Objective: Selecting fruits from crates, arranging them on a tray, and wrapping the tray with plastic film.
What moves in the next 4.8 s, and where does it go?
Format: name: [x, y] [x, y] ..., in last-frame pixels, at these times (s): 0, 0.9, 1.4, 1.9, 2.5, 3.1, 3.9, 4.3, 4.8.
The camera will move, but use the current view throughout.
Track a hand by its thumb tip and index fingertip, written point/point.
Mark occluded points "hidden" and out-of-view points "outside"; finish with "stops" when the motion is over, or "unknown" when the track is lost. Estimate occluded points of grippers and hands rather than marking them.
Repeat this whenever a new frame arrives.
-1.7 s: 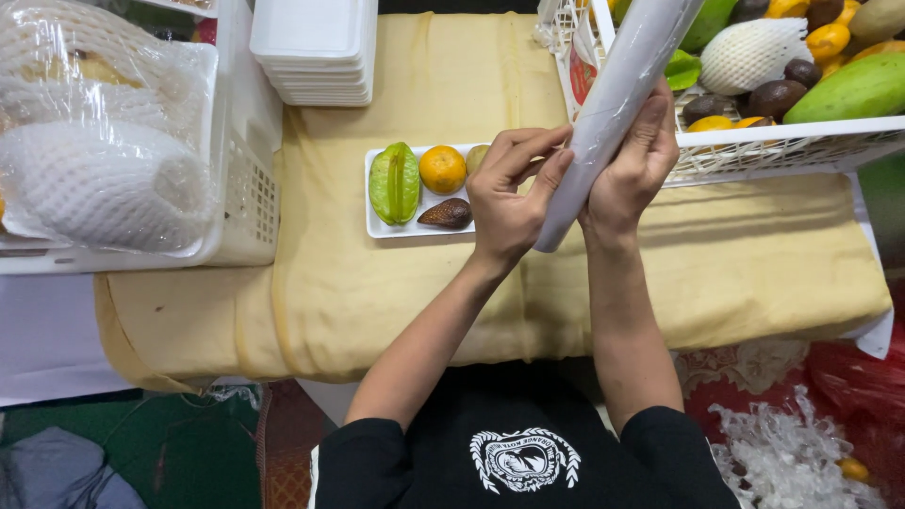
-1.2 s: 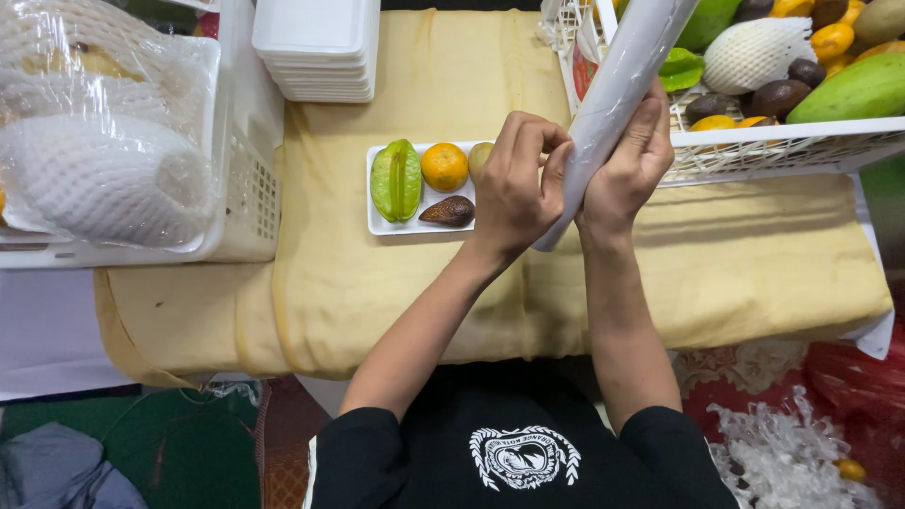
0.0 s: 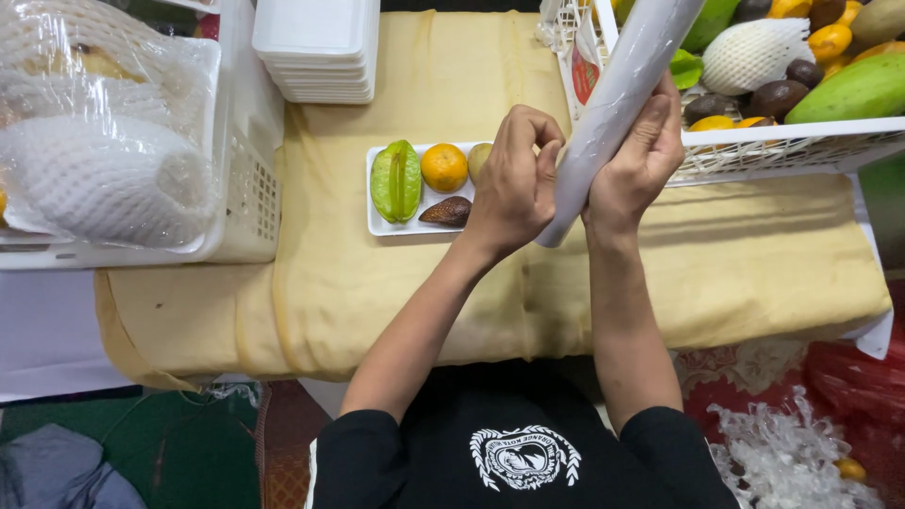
roll of plastic film: [626, 78] [622, 79] [620, 82] [576, 91] [587, 106] [564, 113] [567, 117] [565, 120] [575, 121]
left hand: [548, 141]/[552, 147] [551, 159]/[546, 162] [513, 158]/[509, 165] [527, 92]/[535, 126] [500, 117]/[494, 143] [523, 27]/[524, 63] [481, 27]/[497, 53] outside/[521, 18] outside/[525, 33]
right hand: [667, 100]/[651, 62] [667, 92]/[662, 52] [619, 77]/[675, 23] [591, 81]/[616, 24] [563, 110]/[594, 55] [565, 110]/[549, 80] [575, 133]/[577, 65] [577, 138]/[566, 80] [590, 133]/[558, 95]

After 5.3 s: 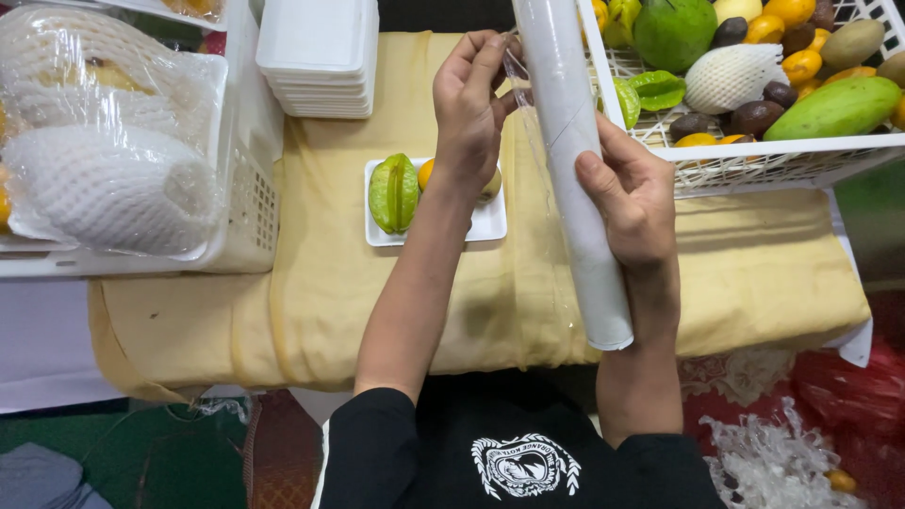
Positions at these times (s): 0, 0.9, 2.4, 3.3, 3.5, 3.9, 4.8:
roll of plastic film: [571, 137] [541, 140] [554, 122] [587, 130] [589, 127] [574, 121] [620, 99]
left hand: [497, 39]/[502, 56] [434, 49]/[440, 43] [477, 112]/[532, 118] [480, 95]/[472, 127] [470, 89]/[459, 122] [473, 154]/[537, 169] [525, 163]/[529, 186]
right hand: [581, 153]/[568, 105] [551, 171]/[547, 115] [550, 142]/[572, 83] [559, 163]/[558, 144] [558, 153]/[558, 110] [561, 101]/[561, 109] [659, 59]/[596, 102]

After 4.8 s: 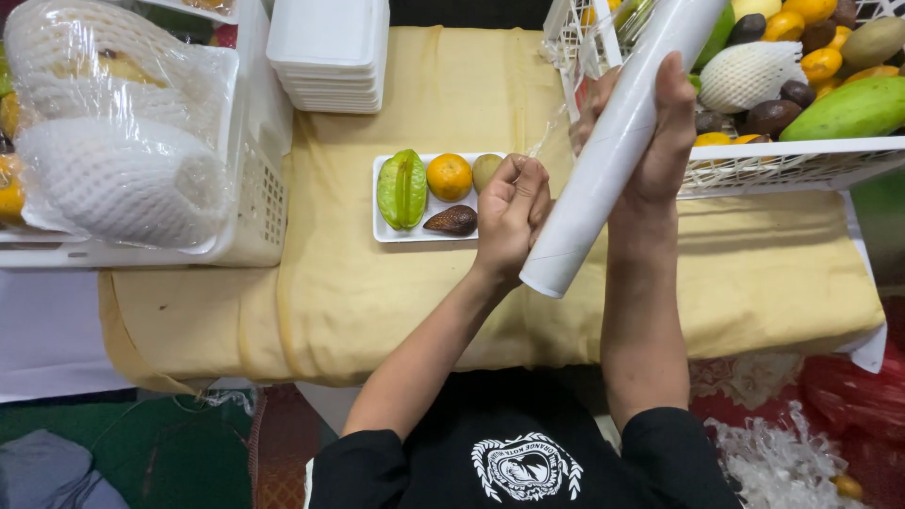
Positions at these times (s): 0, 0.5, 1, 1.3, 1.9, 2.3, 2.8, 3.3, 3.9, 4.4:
roll of plastic film: [633, 99] [645, 102] [622, 98] [621, 99] [587, 129] [585, 128] [582, 137] [594, 125] [578, 121] [568, 127]
left hand: [534, 162]/[538, 185] [561, 190]/[557, 201] [521, 171]/[517, 181] [529, 186]/[521, 197] [498, 87]/[556, 113] [507, 88]/[511, 105] [504, 57]/[556, 93] [482, 70]/[497, 76] [419, 46]/[426, 60] [344, 33]/[346, 44]
right hand: [675, 59]/[609, 101] [719, 46]/[628, 70] [702, 44]/[613, 57] [673, 33]/[649, 59] [589, 94]/[578, 51] [579, 111]/[592, 55] [570, 126]/[574, 69] [572, 126]/[611, 56] [543, 149]/[571, 110] [547, 172]/[553, 132]

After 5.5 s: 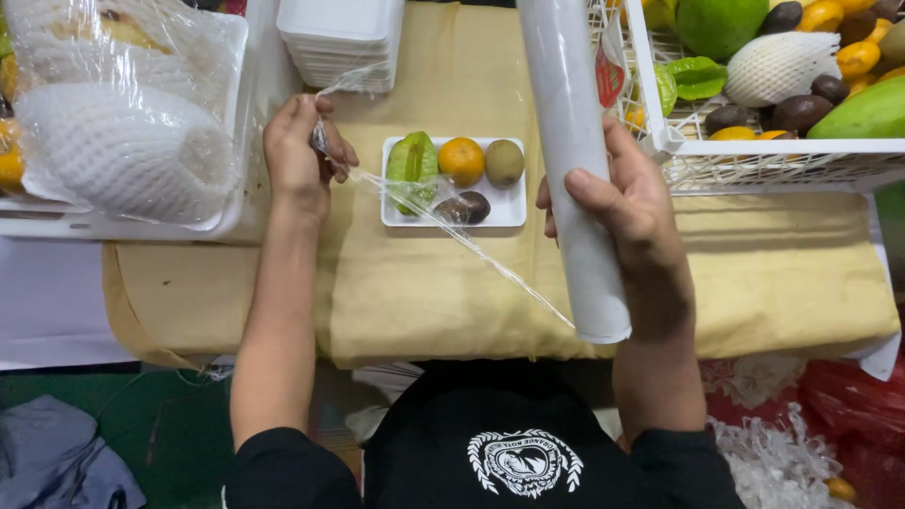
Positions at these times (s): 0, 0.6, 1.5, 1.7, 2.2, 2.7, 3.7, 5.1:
roll of plastic film: [571, 134] hidden [576, 157] [583, 157] [582, 171] [585, 164] [567, 177] [563, 160]
left hand: [308, 97]/[330, 109] [352, 103]/[428, 92] [304, 99]/[316, 76] [303, 100]/[305, 71] [309, 117]/[311, 92] [320, 126]/[320, 92] [372, 161]/[376, 168] [428, 155]/[386, 133]
right hand: [573, 176]/[564, 124] [548, 82]/[528, 37] [564, 189]/[585, 134] [565, 194]/[585, 134] [578, 200]/[577, 157] [577, 202]/[573, 163] [558, 222]/[549, 187] [489, 180]/[520, 139]

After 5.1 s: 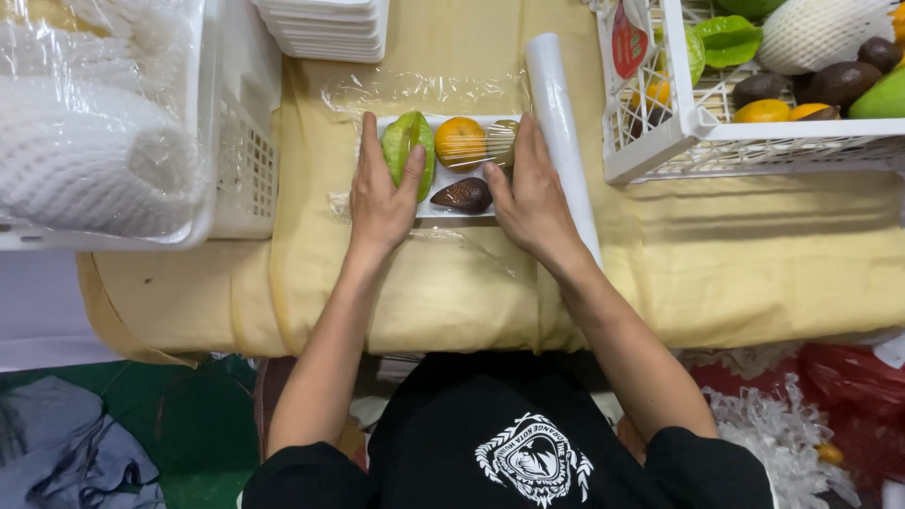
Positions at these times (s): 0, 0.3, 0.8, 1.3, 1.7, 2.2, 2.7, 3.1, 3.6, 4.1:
roll of plastic film: [567, 163] [567, 163] [567, 163] [567, 163] [567, 163] [613, 133] [523, 156] [494, 158] [467, 170] [488, 166]
white foam tray of fruit: [452, 165] [453, 165] [469, 155] [475, 162] [480, 150] [480, 136] [478, 155] [505, 136] [520, 137] [516, 139]
left hand: [419, 144]/[372, 115] [428, 159]/[376, 106] [413, 141]/[395, 101] [478, 158]/[451, 136] [435, 124]/[436, 126] [397, 113]/[414, 114] [378, 137]/[402, 125] [379, 126]/[437, 102] [410, 130]/[455, 107] [419, 131]/[452, 112]
right hand: [488, 168]/[523, 119] [507, 163]/[533, 119] [533, 150]/[547, 112] [546, 146]/[552, 112] [591, 178]/[596, 138] [616, 151]/[629, 90] [568, 153]/[532, 145] [524, 181]/[495, 169] [487, 215]/[470, 190] [531, 169]/[543, 149]

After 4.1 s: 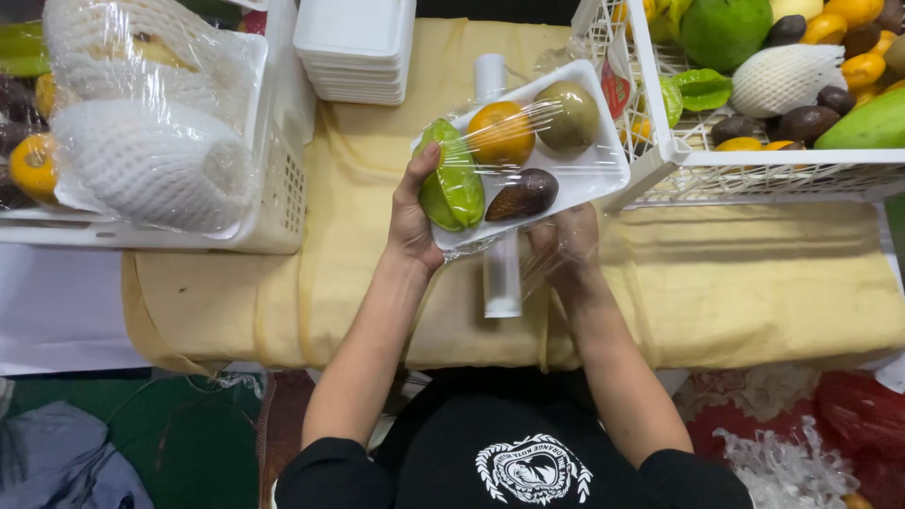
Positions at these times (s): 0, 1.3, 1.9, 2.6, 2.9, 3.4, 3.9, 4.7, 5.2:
roll of plastic film: [496, 184] [494, 180] [450, 174] [449, 176] [438, 157] [410, 161] [376, 157] [348, 147] [373, 163]
white foam tray of fruit: [520, 156] [499, 143] [537, 142] [521, 135] [533, 147] [563, 173] [542, 179] [514, 185] [477, 191]
left hand: [438, 145]/[466, 133] [426, 160]/[470, 147] [402, 158]/[481, 176] [465, 190]/[466, 184] [461, 192]/[452, 168] [443, 197]/[431, 178] [413, 198]/[369, 166] [358, 155]/[346, 124] [392, 155]/[357, 115]
right hand: [534, 185]/[544, 170] [552, 119]/[553, 79] [623, 113]/[605, 113] [589, 114]/[585, 83] [612, 120]/[597, 100] [622, 151]/[622, 111] [578, 158]/[590, 130] [547, 159]/[556, 146] [505, 169]/[521, 153]

